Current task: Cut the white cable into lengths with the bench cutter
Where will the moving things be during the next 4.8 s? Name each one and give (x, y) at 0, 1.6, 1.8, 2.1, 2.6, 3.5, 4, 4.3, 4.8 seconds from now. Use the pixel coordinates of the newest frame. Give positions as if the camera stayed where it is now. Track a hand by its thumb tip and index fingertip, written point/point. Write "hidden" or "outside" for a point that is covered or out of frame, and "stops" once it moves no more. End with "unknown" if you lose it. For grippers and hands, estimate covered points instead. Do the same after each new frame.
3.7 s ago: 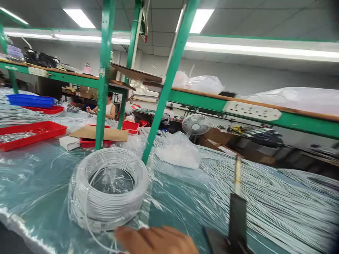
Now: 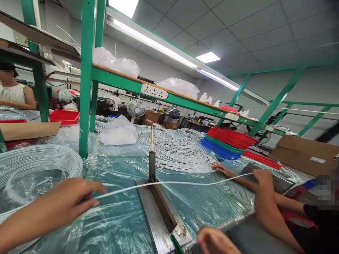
white cable: (132, 188) (171, 199) (184, 199) (166, 204) (169, 201) (164, 201) (164, 202) (164, 198) (156, 201)
bench cutter blade lever with brass-coloured handle: (152, 153) (152, 153) (152, 153) (152, 153) (159, 154) (183, 202) (184, 204) (178, 187) (170, 159)
left hand: (97, 198)/(100, 190) (161, 205)/(160, 208) (158, 205)/(157, 210) (154, 207)/(159, 209) (164, 200)/(155, 205) (159, 200)/(157, 204) (159, 201)/(157, 204) (161, 197)/(155, 202) (156, 201)/(148, 211)
right hand: (211, 231)/(198, 240) (129, 183)/(123, 191) (153, 164)/(149, 172) (158, 132)/(154, 138) (171, 132)/(159, 139) (199, 232)/(193, 228) (202, 241)/(194, 228) unknown

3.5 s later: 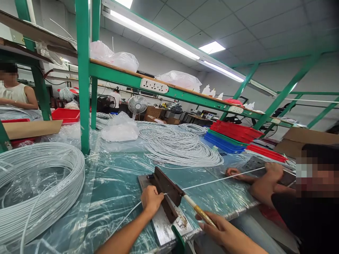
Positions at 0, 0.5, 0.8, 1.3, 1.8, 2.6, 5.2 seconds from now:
white cable: (165, 195) (166, 195) (165, 192) (158, 194) (147, 189) (164, 196) hidden
bench cutter blade lever with brass-coloured handle: (184, 195) (185, 197) (179, 181) (170, 154) (153, 147) stops
left hand: (160, 194)/(159, 198) (160, 194)/(158, 198) (162, 191)/(156, 196) (157, 194)/(150, 204) (144, 189)/(141, 200) (164, 168)/(167, 175) unknown
right hand: (199, 223)/(194, 220) (203, 231)/(195, 220) unknown

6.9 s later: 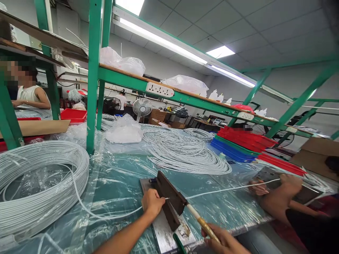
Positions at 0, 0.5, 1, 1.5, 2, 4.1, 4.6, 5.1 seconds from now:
white cable: (166, 199) (158, 193) (152, 194) (123, 159) (154, 198) (147, 203) (152, 205) (166, 205)
bench cutter blade lever with brass-coloured handle: (187, 192) (187, 189) (159, 151) stops
left hand: (161, 199)/(160, 201) (162, 195)/(153, 201) (151, 198)/(145, 204) (128, 161)/(129, 173) (156, 183)/(158, 181) unknown

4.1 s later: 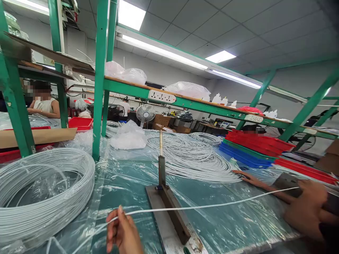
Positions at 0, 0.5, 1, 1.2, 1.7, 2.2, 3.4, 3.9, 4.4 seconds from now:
white cable: (154, 210) (158, 213) (174, 215) (179, 215) (180, 210) (175, 208) (173, 209) (174, 209) (172, 206)
bench cutter blade lever with brass-coloured handle: (162, 157) (162, 157) (162, 157) (162, 157) (167, 158) (195, 200) (196, 214) (196, 209) (197, 204)
right hand: (123, 205)/(102, 222) (98, 213)/(91, 247) unknown

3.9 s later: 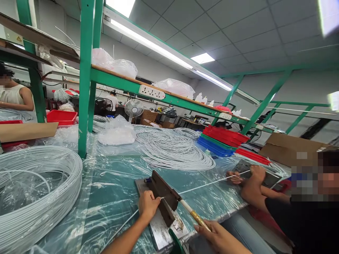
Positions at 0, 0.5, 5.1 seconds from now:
bench cutter blade lever with brass-coloured handle: (181, 196) (182, 192) (152, 152)
left hand: (157, 198)/(153, 202) (161, 194)/(152, 203) (162, 199)/(162, 204)

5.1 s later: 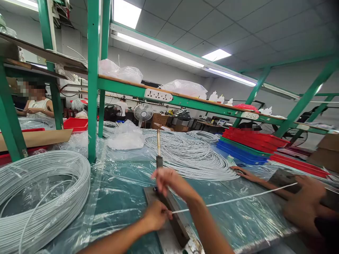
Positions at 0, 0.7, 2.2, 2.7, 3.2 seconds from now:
white cable: (177, 212) (176, 207) (165, 201) (158, 216) (128, 179)
bench cutter blade lever with brass-coloured handle: (159, 158) (164, 157) (195, 208) (165, 157) (158, 157)
left hand: (172, 212)/(173, 218) (169, 206)/(167, 212) (170, 200)/(161, 209) (157, 216)/(158, 234) (129, 178)/(130, 194)
right hand: (157, 162)/(155, 165) (170, 136)/(163, 143) (241, 212)/(215, 215) (169, 130)/(164, 135) (152, 141)/(152, 140)

